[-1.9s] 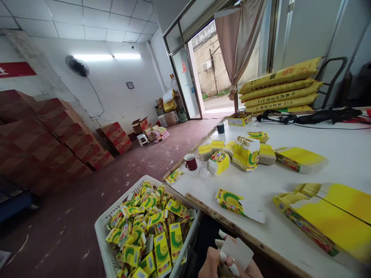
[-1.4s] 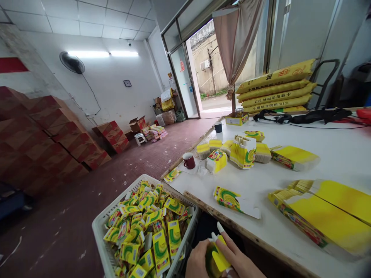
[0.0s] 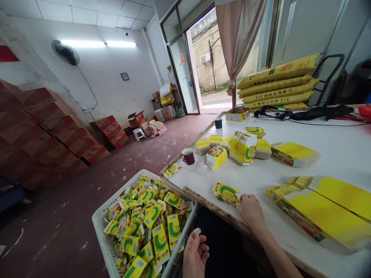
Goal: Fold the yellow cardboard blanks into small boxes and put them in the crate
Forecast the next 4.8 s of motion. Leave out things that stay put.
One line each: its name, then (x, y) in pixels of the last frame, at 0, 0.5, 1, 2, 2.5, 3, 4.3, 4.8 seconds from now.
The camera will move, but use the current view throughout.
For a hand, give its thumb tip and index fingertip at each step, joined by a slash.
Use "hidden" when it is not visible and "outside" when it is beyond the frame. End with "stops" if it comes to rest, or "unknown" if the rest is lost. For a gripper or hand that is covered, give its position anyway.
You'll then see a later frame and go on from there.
yellow cardboard box: (228, 195) (228, 193) (228, 193) (196, 239) (198, 239) (205, 239) (216, 252) (214, 250)
right hand: (239, 203)/(240, 200) (237, 200)/(237, 195) (240, 199)/(237, 198) (204, 273)/(208, 255) (209, 266)/(208, 250) (212, 247)/(210, 247) (217, 253)/(206, 233) (226, 264)/(214, 254)

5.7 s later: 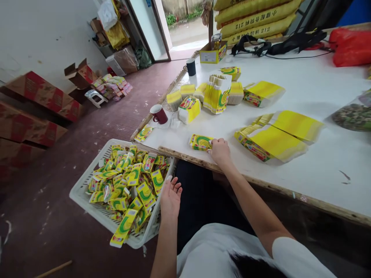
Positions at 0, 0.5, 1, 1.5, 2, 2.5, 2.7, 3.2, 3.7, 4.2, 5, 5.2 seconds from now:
yellow cardboard box: (202, 143) (202, 141) (169, 192) (181, 183) (187, 185) (189, 189) (193, 187) (188, 188) hidden hidden hidden hidden
yellow cardboard box: hidden hidden (204, 143) (204, 143) (204, 143) (204, 143) (204, 143) (204, 143) (204, 143) (197, 144) (179, 176) (180, 189)
left hand: (169, 180)/(171, 177) (178, 184)/(180, 176) (157, 190)/(171, 186) (157, 191)/(163, 181) (198, 197)/(185, 174) (197, 198)/(189, 179) (192, 196)/(186, 177) (195, 197)/(188, 179) (150, 183)/(152, 180) (168, 188)/(172, 173) (157, 187)/(159, 177) (185, 196)/(169, 171)
right hand: (210, 149)/(211, 144) (208, 154)/(211, 149) (177, 207)/(179, 192) (203, 178)/(194, 180) (195, 181)/(195, 165) (189, 194)/(182, 173) (197, 184)/(189, 170) (192, 196)/(188, 187) (209, 148)/(211, 144) (204, 155)/(206, 151) (197, 176)/(197, 180) (197, 183)/(191, 191)

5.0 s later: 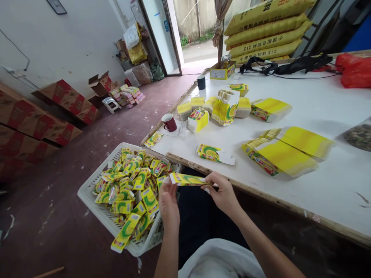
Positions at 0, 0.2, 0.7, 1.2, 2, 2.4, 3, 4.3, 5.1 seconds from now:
yellow cardboard box: (189, 180) (190, 192) (198, 188) (192, 193) (141, 176) hidden hidden hidden hidden
yellow cardboard box: (213, 154) (213, 154) (213, 154) (213, 154) (213, 154) (209, 153) (209, 151) (191, 189) (196, 193)
left hand: (165, 191)/(167, 182) (191, 203)/(176, 177) (201, 201)/(191, 189) (193, 201)/(186, 185) (155, 181)/(144, 183) (172, 185)/(164, 181) (180, 184)/(177, 180) (196, 198)/(187, 182) (198, 194)/(186, 182)
right hand: (204, 184)/(204, 187) (203, 191)/(198, 198) (196, 183)/(196, 173) (198, 196)/(187, 182) (209, 165)/(209, 155) (217, 161)/(218, 157) (217, 159)/(217, 154) (200, 188)/(194, 179) (200, 192)/(186, 186)

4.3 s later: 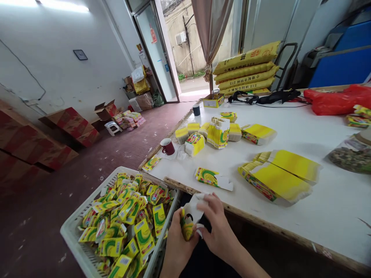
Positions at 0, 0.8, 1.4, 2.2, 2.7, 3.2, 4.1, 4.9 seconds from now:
yellow cardboard box: (190, 219) (196, 223) (196, 228) (118, 219) hidden hidden hidden hidden
yellow cardboard box: (212, 178) (212, 178) (212, 178) (212, 178) (205, 178) (182, 209) (183, 218) (200, 231)
left hand: (196, 229)/(186, 209) (198, 225)/(185, 210) (200, 243)/(197, 220) (150, 213)/(144, 220) (166, 214)/(162, 213) (175, 215)/(177, 201) (177, 214)/(177, 213) (209, 241)/(192, 214)
right hand: (199, 217)/(193, 207) (200, 222)/(185, 215) (205, 237)/(188, 230) (216, 181)/(216, 177) (213, 184)/(215, 178) (202, 213)/(200, 209) (190, 219)/(193, 219) (194, 219)/(192, 202)

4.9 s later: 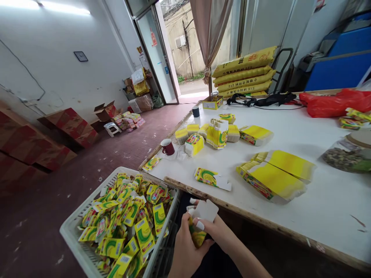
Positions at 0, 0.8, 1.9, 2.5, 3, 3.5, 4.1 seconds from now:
yellow cardboard box: (210, 178) (210, 178) (210, 178) (199, 180) (175, 219) (188, 218) (196, 218)
left hand: (208, 239)/(192, 213) (199, 228)/(187, 211) (143, 213)/(153, 206) (181, 215)/(183, 205) (167, 221)/(174, 215) (189, 231)/(172, 202) (200, 233)/(193, 218)
right hand: (194, 216)/(192, 201) (195, 224)/(180, 212) (215, 183)/(217, 178) (209, 190)/(209, 187) (183, 237)/(187, 222) (199, 219)/(193, 229) (191, 225)/(185, 204)

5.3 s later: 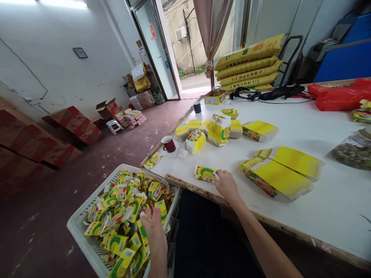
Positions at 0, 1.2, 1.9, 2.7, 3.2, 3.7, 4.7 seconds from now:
yellow cardboard box: (207, 175) (172, 220) (189, 220) (190, 221) (194, 225) (196, 217) (200, 213)
left hand: (155, 206)/(145, 208) (163, 220)/(172, 215) (195, 231)/(189, 209) (200, 229)/(193, 209) (202, 236)/(192, 210) (204, 232)/(191, 209) (209, 224)/(194, 205)
right hand: (214, 178)/(214, 175) (183, 236)/(182, 219) (198, 223)/(190, 211) (196, 229)/(183, 208) (200, 231)/(190, 224) (199, 211)/(196, 203) (207, 204)/(196, 193)

